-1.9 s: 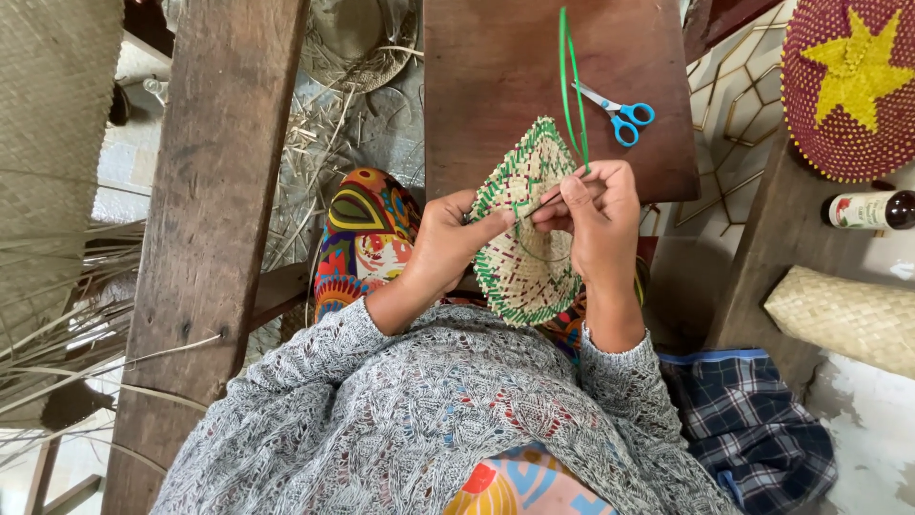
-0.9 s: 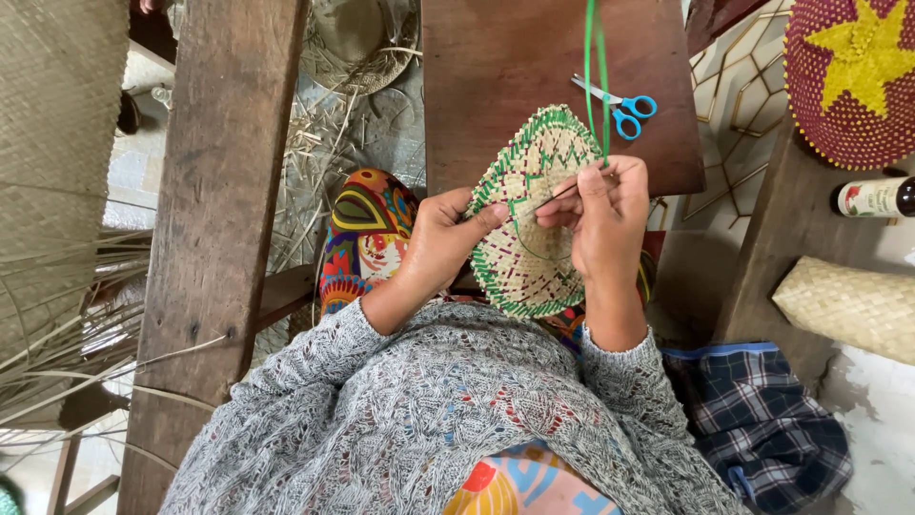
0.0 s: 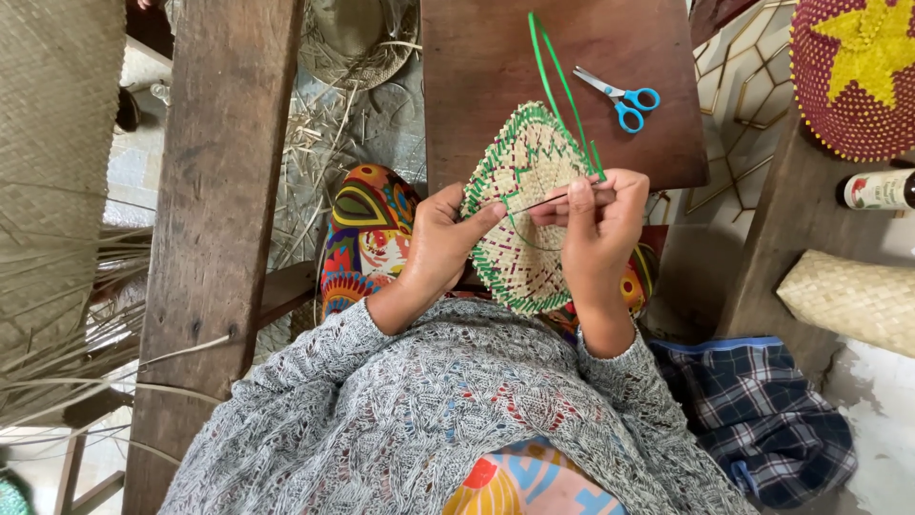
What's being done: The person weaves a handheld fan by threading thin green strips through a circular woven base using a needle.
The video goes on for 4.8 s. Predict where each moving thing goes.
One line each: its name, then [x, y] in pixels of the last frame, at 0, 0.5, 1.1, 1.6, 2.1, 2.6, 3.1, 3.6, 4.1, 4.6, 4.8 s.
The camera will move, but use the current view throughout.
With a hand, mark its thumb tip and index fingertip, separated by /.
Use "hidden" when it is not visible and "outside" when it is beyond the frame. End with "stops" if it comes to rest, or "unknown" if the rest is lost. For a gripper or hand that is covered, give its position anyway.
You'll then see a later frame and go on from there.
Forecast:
round woven fan base with green trim: [528, 209] [526, 206] [526, 207] [513, 235] [511, 237] [512, 219] [525, 217] [513, 227] [515, 230] [510, 238] [521, 227]
thin green strip: [553, 80] [581, 79] [560, 92] [523, 117] [531, 109] [556, 100] [590, 94] [563, 102] [565, 100] [513, 127] [623, 162]
metal needle: [546, 203] [552, 199] [549, 205] [535, 211] [535, 214] [538, 206] [553, 201] [544, 205] [527, 216] [530, 219] [537, 216]
left hand: [495, 209]/[488, 203] [498, 210]/[491, 203] [503, 211]/[492, 211] [516, 225]/[499, 208] [503, 214]/[488, 215] [487, 195]/[488, 193] [503, 225]/[494, 188] [501, 229]/[493, 191] [499, 225]/[497, 202] [491, 210]/[496, 207] [497, 211]/[501, 206]
right hand: [586, 180]/[595, 186] [589, 177]/[596, 181] [587, 185]/[594, 191] [548, 188]/[559, 193] [553, 187]/[563, 193] [567, 186]/[573, 195] [589, 185]/[596, 191] [564, 188]/[575, 192] [554, 193]/[567, 197] [541, 203]/[554, 192] [554, 198]/[566, 196]

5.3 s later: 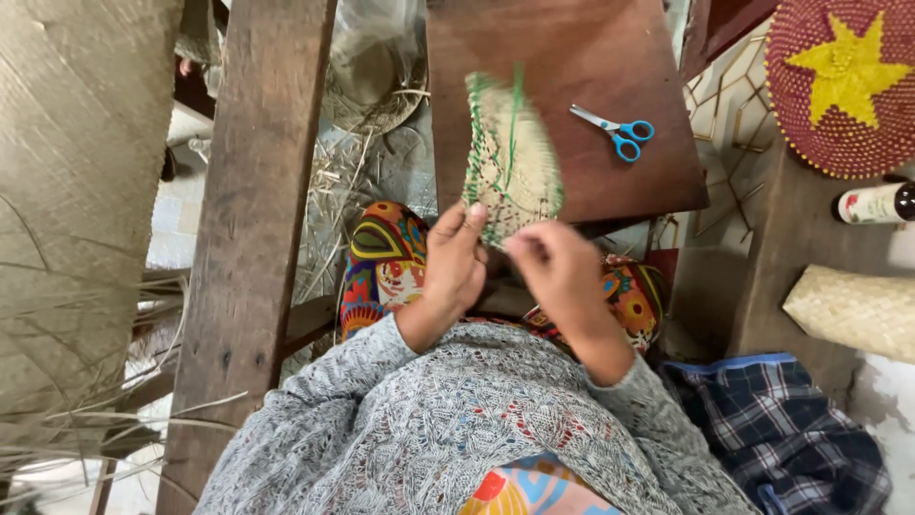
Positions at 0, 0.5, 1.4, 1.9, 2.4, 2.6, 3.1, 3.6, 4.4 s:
round woven fan base with green trim: [510, 164] [531, 182] [482, 120] [453, 61] [446, 22] [520, 46] [548, 91] [549, 96] [544, 119]
thin green strip: [515, 122] [502, 176] [500, 85] [506, 253] [513, 264] [516, 269] [535, 281] [522, 268] [514, 257]
left hand: [479, 208]/[479, 201] [504, 202]/[497, 202] [474, 180]/[464, 189] [443, 111]/[418, 126] [443, 92]/[431, 91] [495, 127]/[478, 121] [517, 177]/[506, 158] [501, 178]/[496, 168] [506, 167]/[498, 160]
right hand: [499, 240]/[514, 237] [506, 247]/[514, 268] [521, 234]/[514, 244] [573, 377]/[596, 402] unknown

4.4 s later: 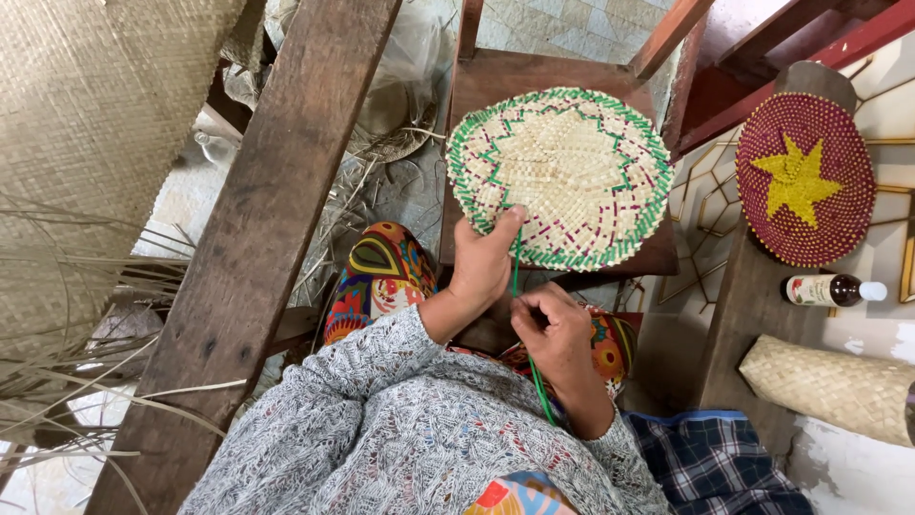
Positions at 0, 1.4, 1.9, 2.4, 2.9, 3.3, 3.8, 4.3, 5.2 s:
round woven fan base with green trim: [559, 177] [590, 166] [576, 187] [563, 236] [530, 250] [532, 239] [505, 273] [502, 269] [496, 264]
thin green strip: [518, 293] [518, 333] [561, 257] [493, 288] [563, 236] [513, 146] [503, 181] [512, 191] [538, 110]
left hand: [520, 212]/[513, 205] [541, 205]/[531, 191] [548, 192]/[551, 181] [567, 227]/[578, 218] [531, 178]/[539, 171] [462, 239]/[446, 211] [449, 229]/[457, 198] [541, 274]/[529, 257] [477, 220]/[500, 187]
right hand: [515, 303]/[518, 311] [529, 309]/[525, 302] [584, 253]/[571, 224] [591, 239]/[593, 235] [582, 234]/[588, 232] [587, 228]/[587, 225] [584, 214]/[582, 212] [563, 229]/[565, 225] [579, 249]/[576, 249]

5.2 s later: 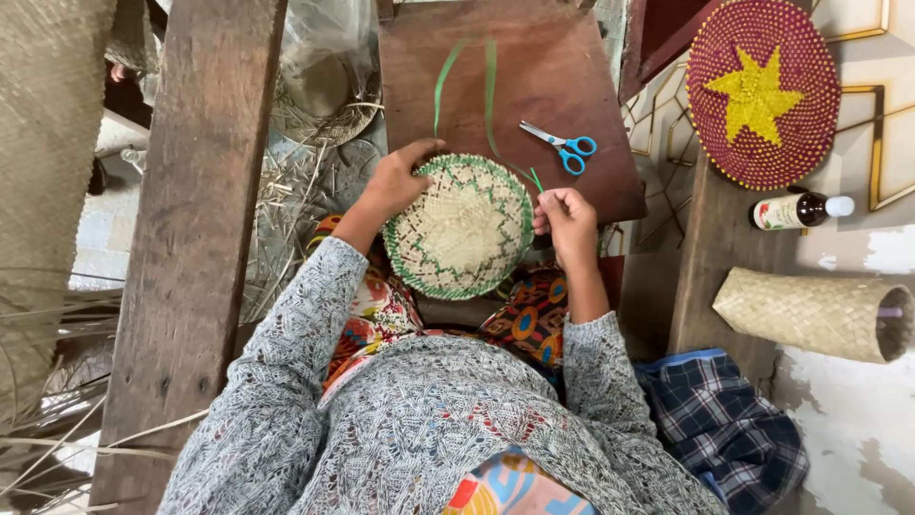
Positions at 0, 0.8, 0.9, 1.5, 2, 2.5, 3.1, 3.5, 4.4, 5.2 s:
round woven fan base with green trim: [459, 226] [466, 243] [463, 238] [466, 231] [470, 234] [462, 244] [482, 248] [489, 257] [499, 265] [504, 266]
thin green strip: [479, 50] [483, 51] [489, 45] [543, 92] [481, 38] [489, 60] [439, 119] [472, 123] [475, 96] [510, 96]
left hand: [431, 183]/[448, 143] [451, 164]/[446, 165] [451, 160]/[444, 164] [451, 162]/[446, 173] [436, 160]/[430, 164] [411, 207]/[393, 192] [427, 253]/[411, 227] [458, 239]/[445, 220] [493, 238]/[505, 214] [504, 238]/[516, 217]
right hand: [545, 195]/[542, 196] [499, 208]/[504, 207] [490, 199]/[492, 186] [479, 108]/[477, 105] [529, 157]/[538, 159] [516, 208]/[519, 203] [519, 206]/[520, 209] [526, 203]/[525, 201] [588, 178]/[587, 179] [588, 164]/[592, 165]

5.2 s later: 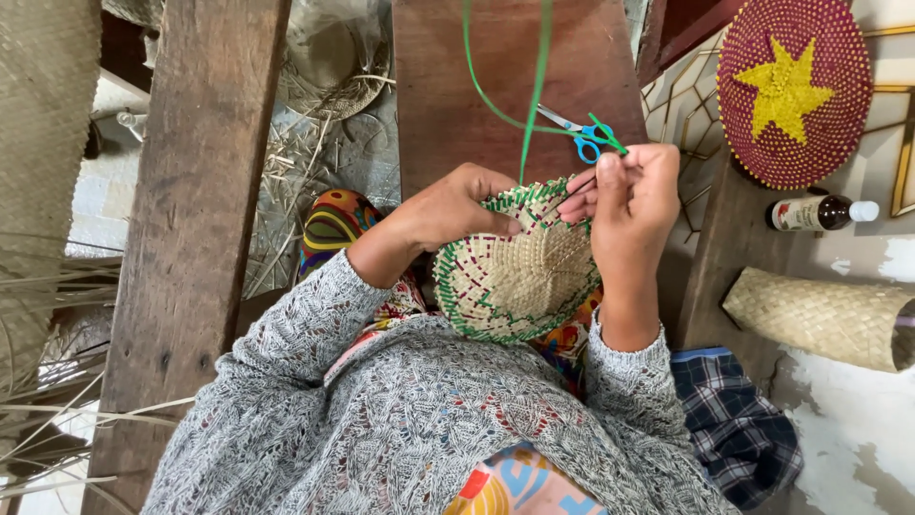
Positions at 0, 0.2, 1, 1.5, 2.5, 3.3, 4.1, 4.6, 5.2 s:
round woven fan base with green trim: [518, 262] [516, 260] [519, 269] [514, 268] [518, 277] [519, 276] [520, 276] [523, 259] [541, 234]
thin green strip: [538, 79] [524, 70] [513, 73] [513, 75] [474, 84] [472, 87] [457, 129] [663, 137] [663, 203]
metal needle: [569, 196] [577, 190] [577, 198] [569, 207] [557, 206] [557, 209] [543, 218] [533, 218] [529, 207]
left hand: [519, 233]/[533, 210] [525, 231]/[536, 208] [532, 242]/[542, 220] [531, 239]/[540, 218] [534, 236]/[544, 214] [531, 228]/[541, 206] [534, 226]/[538, 210] [532, 199]/[531, 180] [521, 182]/[518, 175]
right hand: [618, 158]/[621, 160] [625, 162]/[629, 162] [633, 157]/[633, 160] [616, 179]/[620, 182] [578, 158]/[585, 163] [586, 168]/[594, 169] [560, 166]/[566, 163] [548, 170]/[566, 168] [522, 223]/[536, 224]

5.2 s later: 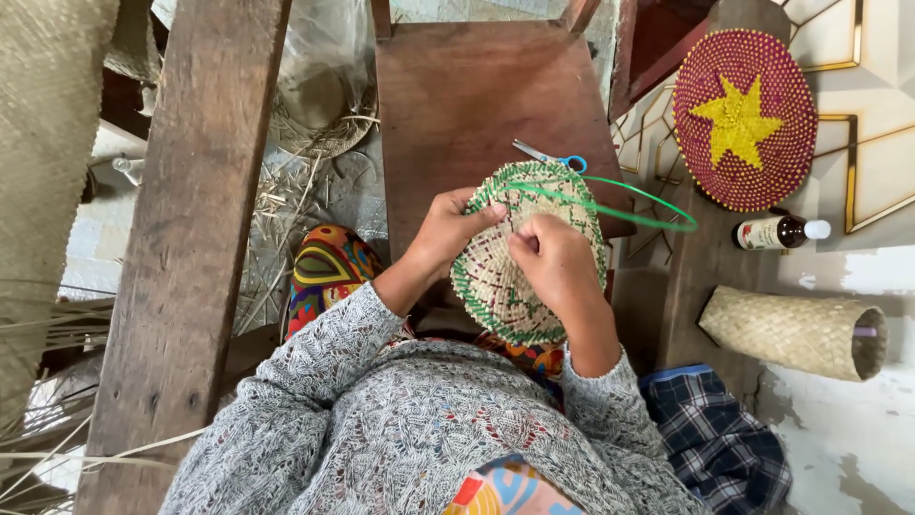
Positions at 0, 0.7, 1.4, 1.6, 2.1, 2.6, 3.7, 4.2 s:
round woven fan base with green trim: [526, 252] [531, 230] [510, 243] [491, 210] [473, 189] [481, 196] [499, 215] [489, 223]
thin green strip: [636, 217] [497, 170] [503, 113] [463, 187] [481, 255] [438, 367] [609, 364] [637, 350]
metal needle: [513, 226] [516, 267] hidden hidden hidden hidden [523, 195] [522, 196]
left hand: [504, 204]/[502, 197] [496, 204]/[493, 196] [479, 202]/[477, 197] [445, 176]/[443, 176] [418, 159]/[413, 162] [425, 181]/[427, 175] [459, 193]/[457, 187] [460, 200]/[457, 192]
right hand: [507, 242]/[521, 242] [519, 287]/[529, 296] [509, 251]/[512, 247] [511, 306]/[518, 308] [618, 484]/[643, 482] [633, 334]/[639, 334] [568, 176]/[579, 173] [556, 176]/[568, 175]

